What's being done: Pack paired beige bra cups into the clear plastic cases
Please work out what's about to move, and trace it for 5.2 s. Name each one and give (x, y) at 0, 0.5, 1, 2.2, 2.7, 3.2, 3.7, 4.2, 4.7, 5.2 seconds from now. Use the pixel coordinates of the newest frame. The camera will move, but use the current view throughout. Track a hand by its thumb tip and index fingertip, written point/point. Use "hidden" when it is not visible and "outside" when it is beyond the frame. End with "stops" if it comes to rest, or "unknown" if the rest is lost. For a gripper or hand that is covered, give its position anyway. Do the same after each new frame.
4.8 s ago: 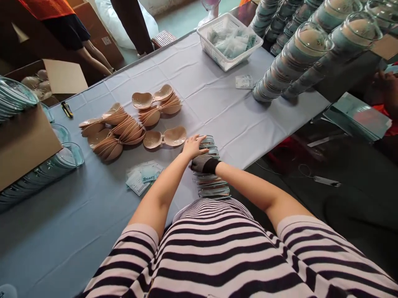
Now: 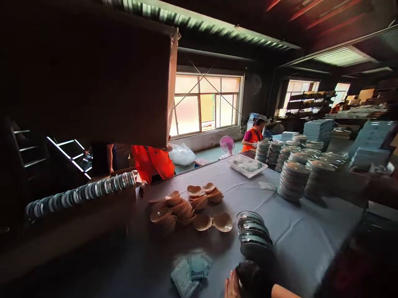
stack of filled clear cases: (255, 240) (244, 229) (245, 260) (246, 263) (311, 236) (321, 217) (315, 213) (308, 209) stops
single pair of beige bra cups: (213, 223) (213, 223) (213, 223) (213, 223) (213, 223) (213, 223) (213, 223) (213, 223) (212, 218) (208, 205)
left hand: (241, 296)/(237, 270) (251, 291)/(239, 262) outside/(244, 275) (242, 263)/(240, 264) (304, 230)/(315, 236) (317, 221)/(311, 224) (299, 255)/(296, 255) outside (230, 270)/(227, 267) (204, 222)/(199, 218)

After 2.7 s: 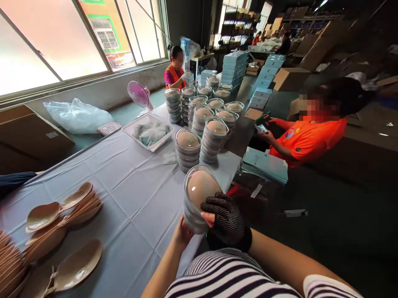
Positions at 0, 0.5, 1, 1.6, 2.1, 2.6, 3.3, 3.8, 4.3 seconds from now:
stack of filled clear cases: (200, 199) (216, 168) (210, 171) (201, 175) stops
single pair of beige bra cups: (59, 273) (59, 273) (59, 273) (59, 273) (57, 265) (56, 240) (60, 242) stops
left hand: (185, 213)/(195, 212) (202, 190)/(200, 189) (178, 240)/(178, 236) outside outside (40, 280)/(39, 269) outside outside outside
right hand: (208, 217)/(199, 212) (219, 173)/(212, 171) unknown

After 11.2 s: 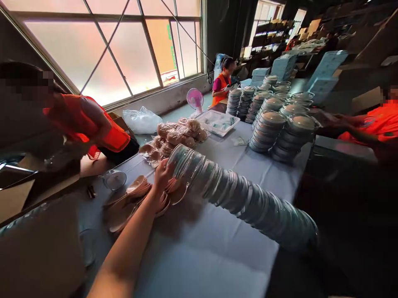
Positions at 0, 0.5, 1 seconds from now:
long stack of empty clear cases: hidden (251, 182) (225, 160)

